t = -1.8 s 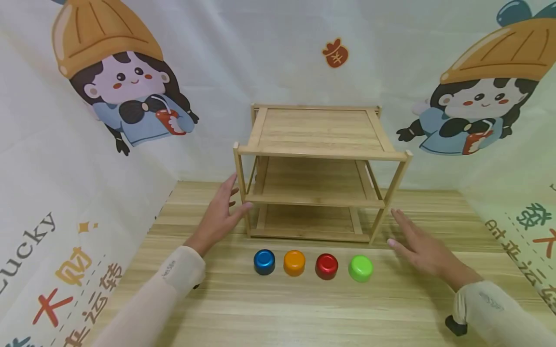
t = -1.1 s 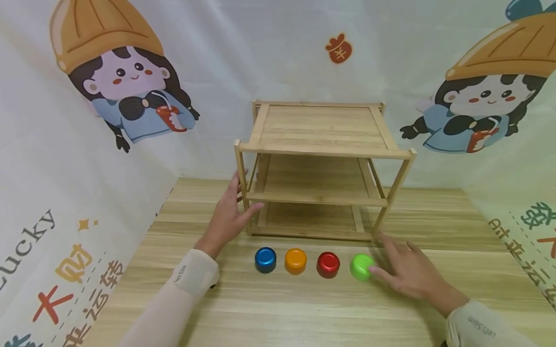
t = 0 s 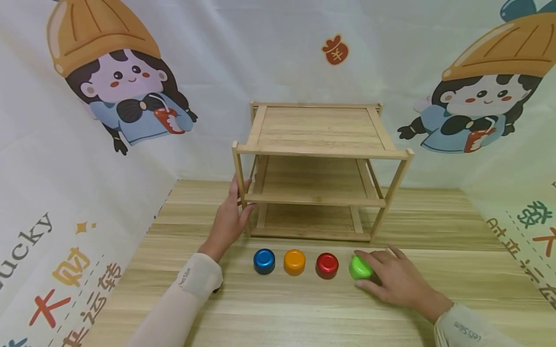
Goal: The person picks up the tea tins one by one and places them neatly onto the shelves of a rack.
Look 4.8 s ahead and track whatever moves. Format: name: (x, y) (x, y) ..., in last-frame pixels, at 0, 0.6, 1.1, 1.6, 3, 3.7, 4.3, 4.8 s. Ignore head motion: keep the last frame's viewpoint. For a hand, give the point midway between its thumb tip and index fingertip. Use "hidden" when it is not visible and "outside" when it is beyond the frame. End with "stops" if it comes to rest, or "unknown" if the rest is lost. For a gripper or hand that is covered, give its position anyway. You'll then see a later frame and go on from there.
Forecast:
green tea tin: (361, 267) (362, 267) (362, 268) (364, 262) (371, 230) (379, 203) (382, 185) (389, 160)
right hand: (344, 260) (344, 260) (345, 260) (348, 252) (354, 224) (358, 199) (362, 182) (368, 160)

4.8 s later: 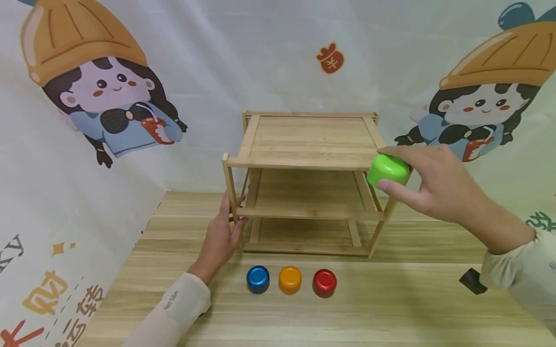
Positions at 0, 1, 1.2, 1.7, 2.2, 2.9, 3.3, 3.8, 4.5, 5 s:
green tea tin: (388, 172) (383, 146) (381, 146) (378, 148) stops
right hand: (366, 171) (362, 145) (360, 144) (358, 147) (357, 149) (362, 143) (373, 149) (356, 190) (339, 220) (322, 245)

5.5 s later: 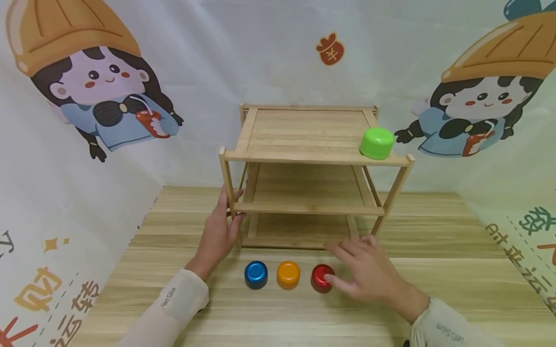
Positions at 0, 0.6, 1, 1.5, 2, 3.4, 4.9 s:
red tea tin: (322, 278) (322, 278) (322, 278) (323, 277) (323, 277) (324, 277) (327, 266)
right hand: (315, 254) (311, 260) (311, 264) (309, 265) (307, 270) (308, 269) (310, 258)

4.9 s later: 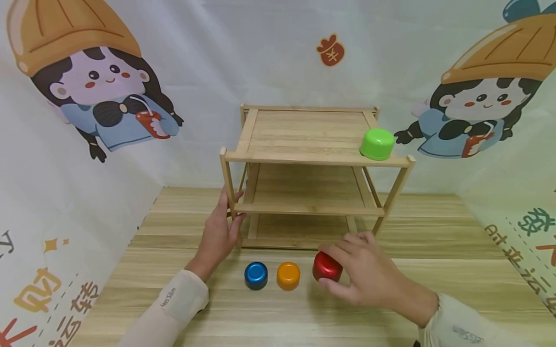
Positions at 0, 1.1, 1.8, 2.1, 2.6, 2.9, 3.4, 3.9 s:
red tea tin: (328, 267) (333, 246) (336, 232) (338, 223) (340, 201) (340, 191) (342, 165) (347, 142)
right hand: (310, 259) (314, 240) (317, 227) (318, 219) (320, 199) (323, 187) (324, 164) (328, 144)

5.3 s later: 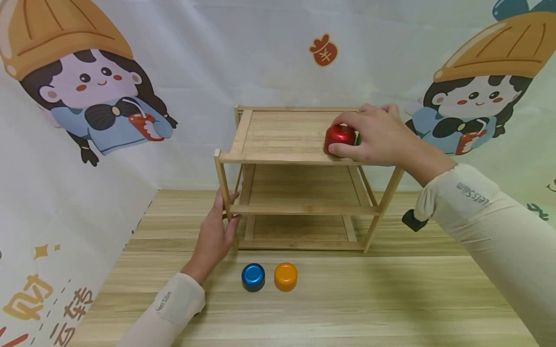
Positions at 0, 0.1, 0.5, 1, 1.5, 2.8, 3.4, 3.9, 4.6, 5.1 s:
right hand: (322, 140) (322, 141) (321, 142) (321, 142) (338, 120) (281, 253) (273, 268) stops

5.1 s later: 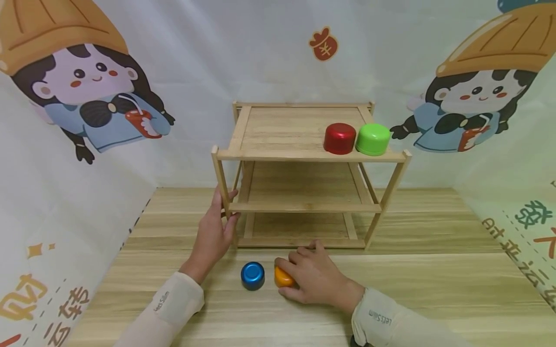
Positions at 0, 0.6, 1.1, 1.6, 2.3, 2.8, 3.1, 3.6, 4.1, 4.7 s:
orange tea tin: (286, 275) (289, 276) (293, 274) (298, 267) (303, 244) (309, 229) (314, 204) (315, 171) (314, 134) (312, 133)
right hand: (272, 269) (274, 268) (278, 266) (282, 259) (286, 239) (290, 225) (292, 203) (293, 173) (293, 138) (291, 136)

